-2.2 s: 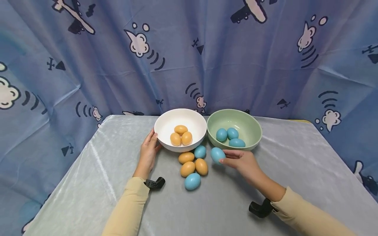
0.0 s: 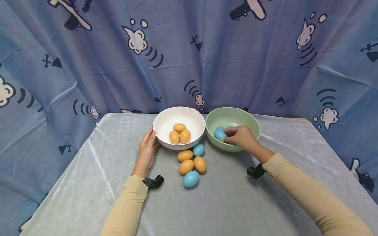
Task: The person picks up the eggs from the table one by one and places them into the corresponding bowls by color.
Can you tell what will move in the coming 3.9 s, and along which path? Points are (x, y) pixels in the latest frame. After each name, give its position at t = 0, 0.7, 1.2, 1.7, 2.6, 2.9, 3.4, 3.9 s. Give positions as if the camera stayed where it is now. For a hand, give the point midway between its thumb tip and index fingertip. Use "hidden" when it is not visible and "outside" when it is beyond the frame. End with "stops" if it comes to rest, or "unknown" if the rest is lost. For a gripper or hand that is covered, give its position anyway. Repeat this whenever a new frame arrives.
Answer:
right hand: (228, 136) (229, 137) (231, 131) (228, 136) (217, 155) (215, 158) (212, 162) (209, 162)

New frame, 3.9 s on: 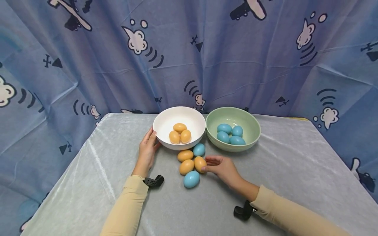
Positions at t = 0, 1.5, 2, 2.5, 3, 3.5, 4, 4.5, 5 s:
yellow egg: (200, 165) (201, 164) (200, 158) (202, 151) (197, 138) (185, 135) (181, 136) (181, 133) (181, 136)
right hand: (209, 162) (209, 162) (208, 157) (210, 148) (205, 137) (192, 133) (188, 135) (188, 132) (187, 135)

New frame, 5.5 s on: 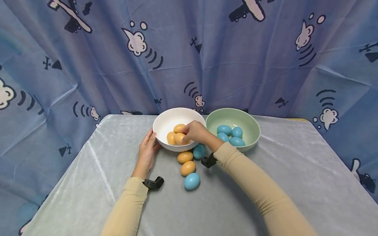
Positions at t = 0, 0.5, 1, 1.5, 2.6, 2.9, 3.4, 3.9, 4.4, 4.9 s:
right hand: (188, 138) (189, 135) (192, 131) (200, 135) (210, 147) (209, 150) stops

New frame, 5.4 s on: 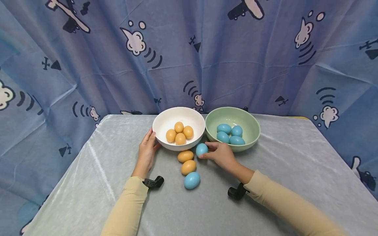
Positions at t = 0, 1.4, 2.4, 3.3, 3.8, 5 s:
blue egg: (202, 151) (210, 136) (219, 127) (218, 128) (217, 129) (217, 133)
right hand: (209, 148) (216, 134) (225, 126) (224, 126) (224, 128) (223, 131)

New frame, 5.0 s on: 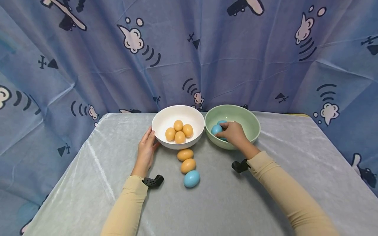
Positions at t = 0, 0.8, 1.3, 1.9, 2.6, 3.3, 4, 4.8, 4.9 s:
yellow egg: (185, 155) (185, 155) (185, 155) (185, 155) (185, 155) (185, 155) (184, 155) (194, 153) (195, 153)
right hand: (223, 130) (219, 128) (204, 147) (203, 151) (198, 153) (193, 152) (193, 152) (202, 151) (204, 151)

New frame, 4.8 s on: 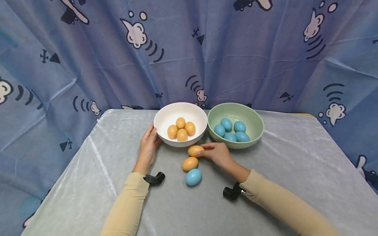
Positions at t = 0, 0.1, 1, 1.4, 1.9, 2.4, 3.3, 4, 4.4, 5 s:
yellow egg: (196, 151) (198, 151) (204, 146) (209, 138) (213, 134) (209, 129) (188, 127) (181, 130) (178, 132) (179, 136)
right hand: (204, 149) (206, 149) (212, 143) (219, 137) (223, 132) (218, 127) (197, 125) (188, 127) (186, 130) (186, 134)

